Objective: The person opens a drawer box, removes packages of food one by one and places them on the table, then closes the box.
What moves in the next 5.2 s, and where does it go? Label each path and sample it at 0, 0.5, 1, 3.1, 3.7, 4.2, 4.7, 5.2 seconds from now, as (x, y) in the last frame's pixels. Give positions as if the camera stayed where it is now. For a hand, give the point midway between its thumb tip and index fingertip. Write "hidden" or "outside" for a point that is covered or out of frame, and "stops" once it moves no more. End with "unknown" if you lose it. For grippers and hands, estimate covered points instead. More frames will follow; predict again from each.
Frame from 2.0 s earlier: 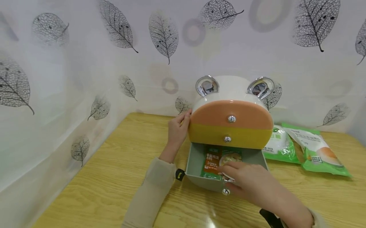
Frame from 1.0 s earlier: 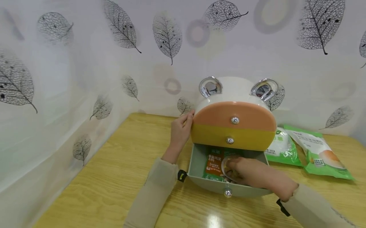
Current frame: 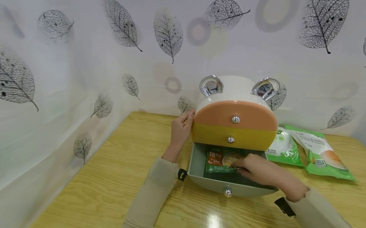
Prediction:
green and brown soup mix packet: (225, 161) (228, 158) (229, 159) hidden (309, 177) (299, 189) (297, 190) (296, 192)
right hand: (234, 171) (243, 162) (245, 158) unknown

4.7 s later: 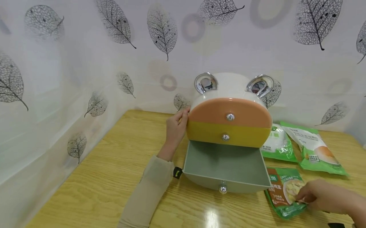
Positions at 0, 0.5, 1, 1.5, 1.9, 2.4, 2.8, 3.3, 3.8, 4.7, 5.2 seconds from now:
gray-green drawer with silver knob: (225, 168) (225, 168) (225, 168) (225, 168) (225, 168) (225, 168) (225, 168) (225, 168) (226, 167) (226, 164) (225, 158)

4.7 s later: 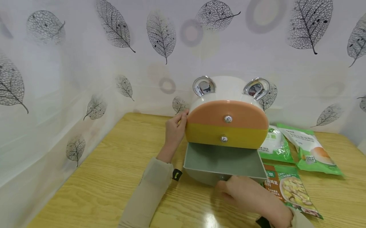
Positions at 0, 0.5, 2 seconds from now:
gray-green drawer with silver knob: (224, 165) (224, 159) (222, 151)
right hand: (221, 197) (219, 183) (218, 164)

